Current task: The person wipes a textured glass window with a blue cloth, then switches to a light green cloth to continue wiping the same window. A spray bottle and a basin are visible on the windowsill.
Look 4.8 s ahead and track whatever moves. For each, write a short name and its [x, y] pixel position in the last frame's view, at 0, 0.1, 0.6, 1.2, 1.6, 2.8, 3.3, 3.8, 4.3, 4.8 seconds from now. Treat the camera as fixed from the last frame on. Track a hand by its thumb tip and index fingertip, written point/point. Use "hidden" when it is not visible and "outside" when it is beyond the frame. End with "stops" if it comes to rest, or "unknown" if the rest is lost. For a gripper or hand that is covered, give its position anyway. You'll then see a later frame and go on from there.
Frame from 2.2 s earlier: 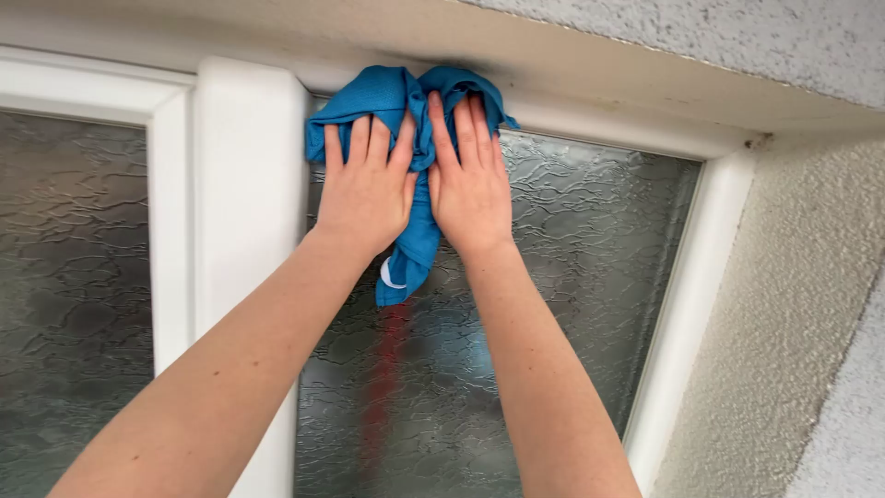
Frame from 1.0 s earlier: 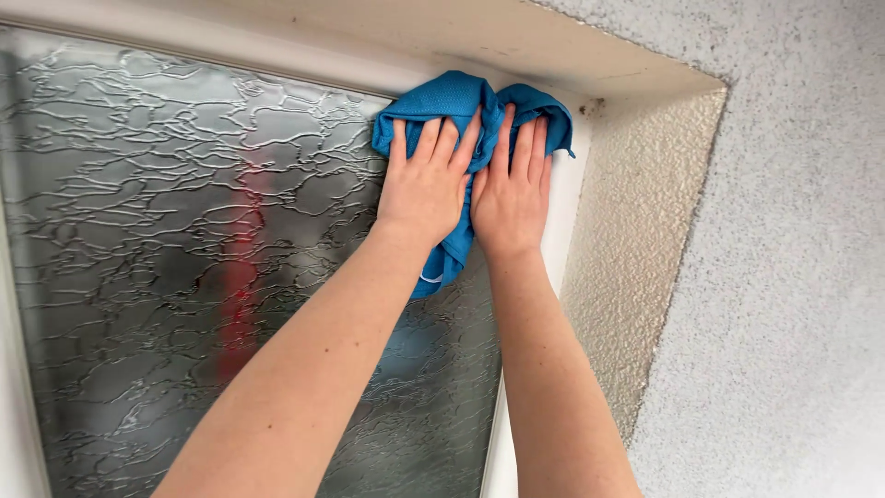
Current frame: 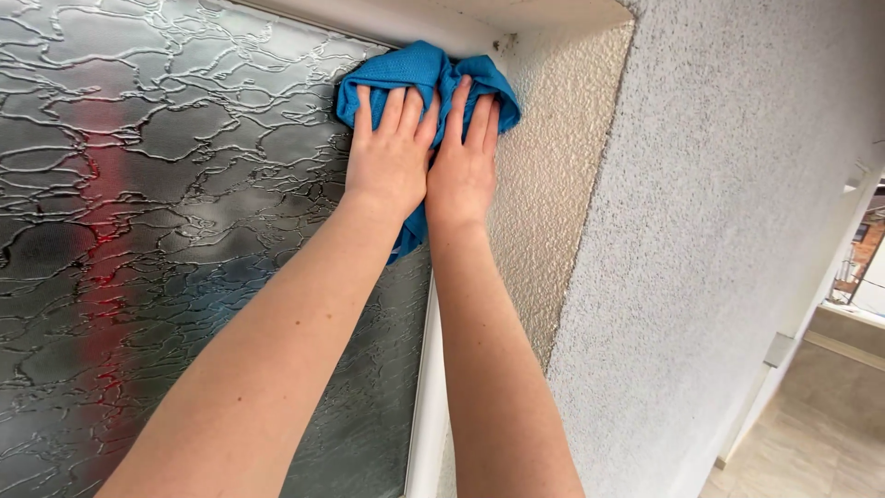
blue cloth: [427, 105] [432, 116] [440, 162] [431, 248] [423, 306] [415, 468] outside outside outside outside
left hand: [430, 145]/[436, 90] [434, 157]/[441, 103] [441, 196]/[451, 157] [433, 284]/[443, 244] [422, 343]/[433, 309] outside/[411, 472] outside outside outside outside
right hand: [441, 131]/[467, 83] [447, 141]/[473, 95] [457, 190]/[477, 148] [453, 275]/[467, 236] [447, 335]/[457, 296] outside/[445, 463] outside outside outside outside

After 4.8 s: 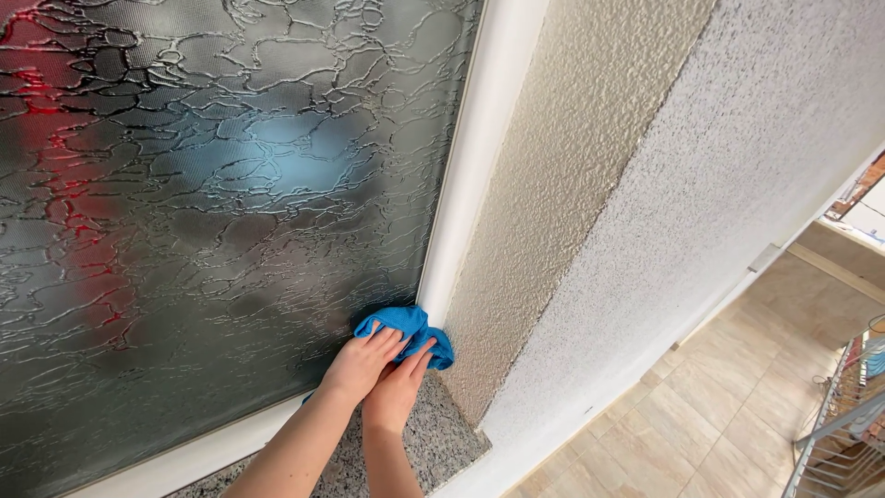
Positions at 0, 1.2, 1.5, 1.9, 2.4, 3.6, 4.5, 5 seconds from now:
blue cloth: [404, 335] [317, 375] [271, 393] [177, 429] [99, 462] outside outside outside
left hand: [382, 361]/[406, 334] [300, 400]/[332, 365] [239, 426]/[286, 383] [135, 464]/[193, 419] outside/[93, 471] outside outside outside
right hand: [390, 356]/[433, 341] [338, 395]/[323, 392] [267, 423]/[302, 412] [141, 469]/[218, 444] outside/[121, 486] outside outside outside

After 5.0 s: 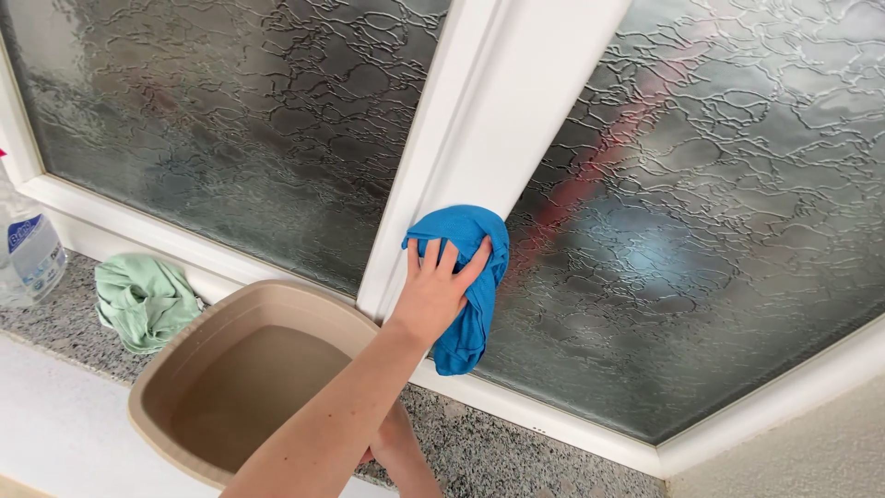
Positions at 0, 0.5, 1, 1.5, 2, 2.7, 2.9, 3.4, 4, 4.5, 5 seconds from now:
blue cloth: [463, 270] [470, 274] [451, 263] [428, 307] [406, 367] [487, 396] [514, 407] [572, 427] [574, 364] [607, 184] [661, 65]
beige plastic basin: [259, 385] [220, 377] [211, 353] stops
left hand: [465, 292]/[490, 244] [471, 296]/[496, 247] [451, 277]/[482, 245] [426, 323]/[422, 316] [414, 386]/[391, 364] [492, 416]/[475, 395] [520, 426]/[502, 406] [565, 470]/[559, 423] [529, 315]/[540, 303] [560, 135]/[571, 86] [642, 64]/outside
right hand: [350, 409]/[351, 412] [339, 481]/[346, 480] [452, 306]/[464, 275] [436, 344]/[431, 318] [429, 386]/[407, 367] [506, 413]/[490, 400] [531, 422]/[518, 410] [609, 453]/[581, 428] [604, 397]/[608, 368] [681, 200]/[703, 171] [649, 90]/[703, 38]

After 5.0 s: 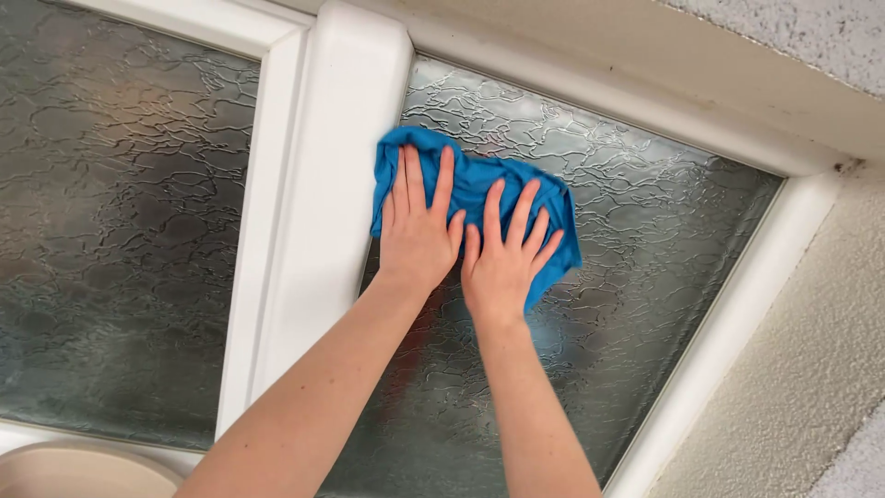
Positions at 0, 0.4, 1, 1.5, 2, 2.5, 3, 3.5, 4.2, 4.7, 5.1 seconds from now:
blue cloth: [476, 205] [507, 147] [617, 161] [671, 194] [629, 244] [533, 227] [449, 234] [467, 276] [595, 331] [638, 356] [592, 371]
left hand: [462, 206]/[449, 153] [499, 162]/[479, 99] [606, 180]/[602, 117] [665, 214]/[683, 157] [625, 260]/[651, 212] [532, 248]/[545, 194] [449, 255]/[434, 206] [473, 303]/[447, 263] [592, 353]/[584, 313] [631, 382]/[649, 338] [576, 382]/[609, 351]
right hand: [474, 223]/[497, 184] [502, 181]/[528, 130] [609, 199]/[649, 150] [662, 234]/[716, 197] [623, 280]/[672, 256] [534, 269]/[576, 233] [456, 266]/[484, 218] [488, 306]/[488, 261] [598, 359]/[614, 325] [634, 384]/[673, 370] [570, 390]/[616, 386]

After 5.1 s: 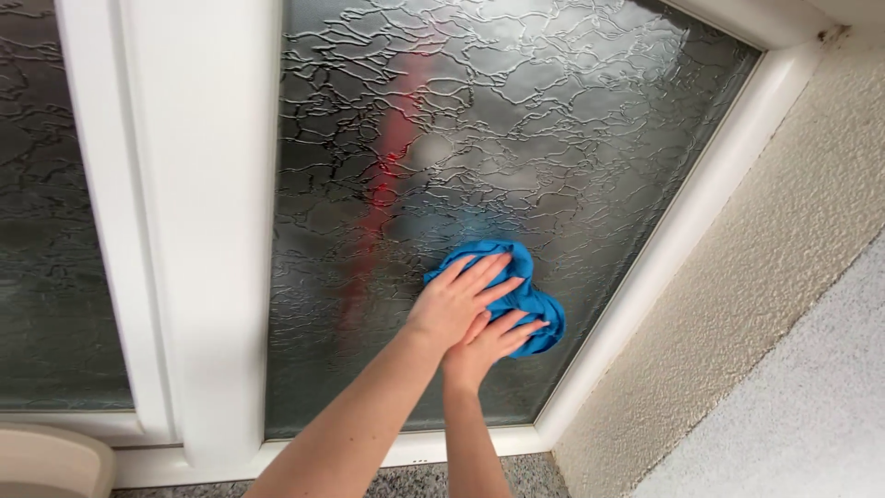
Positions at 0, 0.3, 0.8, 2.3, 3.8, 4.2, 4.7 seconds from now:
blue cloth: [506, 295] [431, 293] [352, 298] [516, 364] [329, 402] [327, 421] [393, 412]
left hand: [489, 308]/[521, 276] [414, 310]/[447, 276] [338, 319]/[349, 276] [507, 388]/[519, 361] [313, 427]/[314, 389] [341, 459]/[312, 423] [403, 449]/[376, 414]
right hand: [486, 313]/[529, 305] [412, 314]/[461, 307] [346, 322]/[389, 301] [510, 386]/[532, 369] [325, 424]/[351, 398] [352, 446]/[342, 423] [433, 439]/[415, 415]

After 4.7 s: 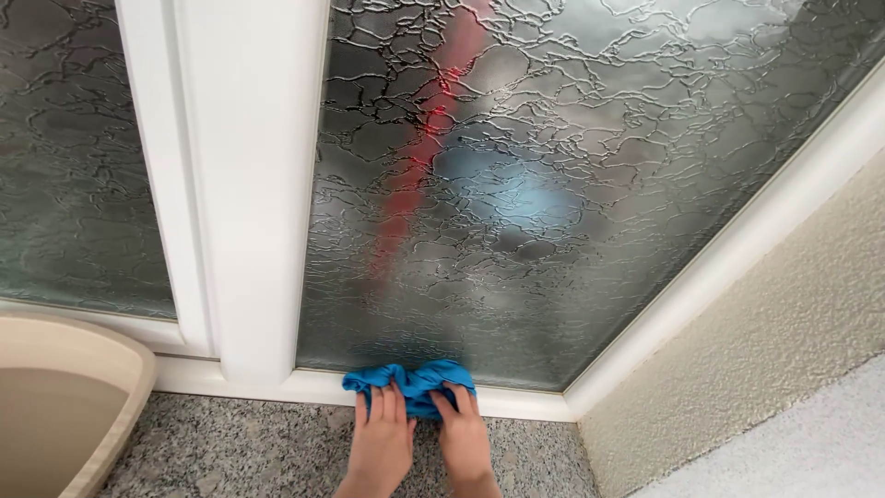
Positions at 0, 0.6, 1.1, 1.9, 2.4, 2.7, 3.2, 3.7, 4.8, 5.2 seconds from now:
blue cloth: [412, 385] [515, 407] [536, 413] [439, 405] [356, 395] [341, 407] [76, 448] outside outside outside
left hand: [417, 422]/[395, 383] [519, 452]/[502, 405] [526, 461]/[528, 415] [417, 445]/[432, 411] [331, 435]/[345, 398] [321, 440]/[328, 423] [9, 476]/[38, 426] outside outside outside
right hand: [447, 417]/[433, 391] [547, 437]/[533, 414] [565, 435]/[557, 419] [458, 428]/[454, 410] [372, 425]/[369, 401] [366, 428]/[356, 407] [105, 451]/[94, 427] outside outside outside

